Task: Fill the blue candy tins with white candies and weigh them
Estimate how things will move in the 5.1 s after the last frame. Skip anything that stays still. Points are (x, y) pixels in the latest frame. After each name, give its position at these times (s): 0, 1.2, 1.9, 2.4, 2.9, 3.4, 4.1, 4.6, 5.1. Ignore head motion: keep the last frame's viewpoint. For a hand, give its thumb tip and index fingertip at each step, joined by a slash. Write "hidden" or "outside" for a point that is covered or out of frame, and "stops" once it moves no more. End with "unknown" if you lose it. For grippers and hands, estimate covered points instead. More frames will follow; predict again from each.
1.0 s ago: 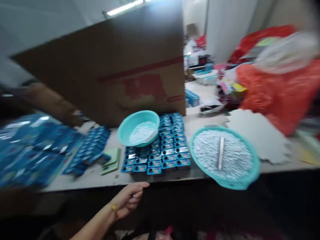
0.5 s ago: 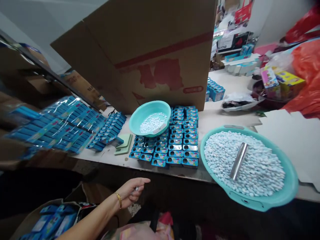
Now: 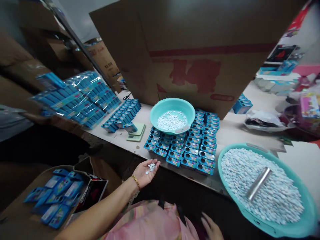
handful of white candies: (150, 168) (106, 139) (111, 135) (115, 130) (116, 131) (116, 131) (109, 143) (109, 144) (110, 140)
blue candy tin: (131, 127) (131, 127) (127, 128) (114, 126) (118, 125) (124, 125) (128, 124) stops
left hand: (152, 161)/(155, 160) (108, 136)/(112, 134) (112, 132)/(115, 131) (115, 127)/(119, 126) (117, 128)/(120, 127) (117, 129)/(119, 127) (113, 140)/(115, 137) (112, 143)/(116, 140) (112, 139)/(116, 137)
right hand: (200, 209)/(199, 205) (128, 131)/(131, 125) (126, 128)/(127, 125) (116, 126)/(114, 122) (119, 126)/(118, 122) (124, 125)/(125, 122) (111, 140)/(110, 138) (113, 143)/(113, 143) (122, 127)/(123, 122)

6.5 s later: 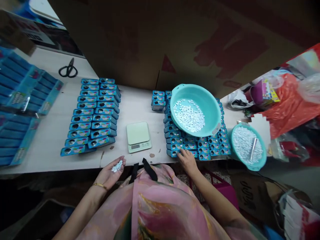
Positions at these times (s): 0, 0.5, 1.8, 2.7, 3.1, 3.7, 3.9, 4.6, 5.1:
handful of white candies: (117, 166) (110, 174) (123, 180) (120, 151) (122, 151) (120, 174) (120, 178) (121, 176) (99, 179)
blue candy tin: (175, 153) (150, 151) (133, 138) (124, 149) (134, 143) (133, 139) (133, 139) (133, 139) (103, 156)
left hand: (120, 161)/(123, 156) (113, 168)/(115, 163) (127, 175)/(130, 166) (118, 144)/(123, 141) (120, 145)/(122, 143) (122, 167)/(124, 164) (124, 169)/(126, 167) (121, 170)/(123, 168) (98, 172)/(98, 169)
right hand: (179, 158)/(176, 153) (159, 153)/(154, 152) (130, 174)/(125, 170) (131, 152)/(123, 147) (139, 145)/(136, 138) (129, 172)/(124, 170) (126, 176)/(122, 174) (137, 157)/(135, 150) (112, 157)/(107, 150)

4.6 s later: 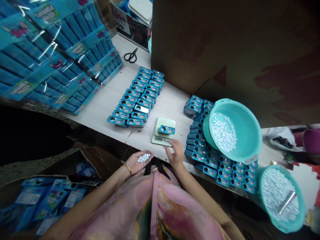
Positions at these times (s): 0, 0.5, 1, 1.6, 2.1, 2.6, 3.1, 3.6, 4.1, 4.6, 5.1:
handful of white candies: (144, 157) (126, 151) (123, 139) (135, 150) (138, 158) (139, 157) (143, 142) (152, 135) (156, 134) (145, 140) (141, 156)
blue candy tin: (166, 130) (137, 133) (133, 127) stops
blue candy tin: (190, 110) (190, 110) (191, 108) (165, 129) (166, 131) (166, 131) (165, 130) (163, 133) (168, 134) (169, 128) (169, 129)
left hand: (145, 152)/(147, 151) (127, 145)/(128, 142) (124, 135)/(124, 132) (137, 145)/(139, 144) (141, 153)/(144, 151) (140, 152)/(143, 150) (143, 137)/(147, 136) (156, 127)/(159, 126) (157, 128)/(160, 128) (145, 134)/(148, 133) (142, 150)/(145, 148)
right hand: (165, 148)/(166, 140) (143, 137)/(141, 130) (187, 112)/(188, 108) (166, 132)/(163, 132) (145, 163)/(143, 159) (162, 152)/(161, 150) (169, 132)/(168, 126) (167, 139)/(160, 131) (174, 139)/(168, 131) (172, 131)/(173, 126) (171, 157)/(166, 155)

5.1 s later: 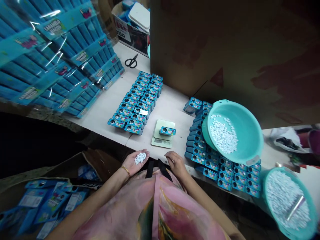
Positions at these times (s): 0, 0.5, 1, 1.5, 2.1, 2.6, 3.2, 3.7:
handful of white candies: (141, 158) (138, 157) (130, 159) (110, 140) (121, 154) (133, 157) stops
blue candy tin: (167, 131) (167, 131) (157, 137) (112, 130) stops
blue candy tin: (190, 107) (190, 107) (190, 107) (190, 107) (188, 106) (164, 131) stops
left hand: (141, 152)/(144, 150) (139, 151)/(142, 149) (131, 152)/(133, 151) (111, 135)/(110, 134) (124, 148)/(124, 148) (134, 151)/(136, 149) (130, 151)/(133, 150) (131, 152)/(134, 150)
right hand: (170, 158)/(165, 156) (179, 150)/(177, 146) (161, 141)/(158, 133) (117, 138)/(115, 138) (190, 106)/(188, 106) (165, 135)/(161, 133) (189, 139)/(187, 137) (176, 137)/(179, 129)

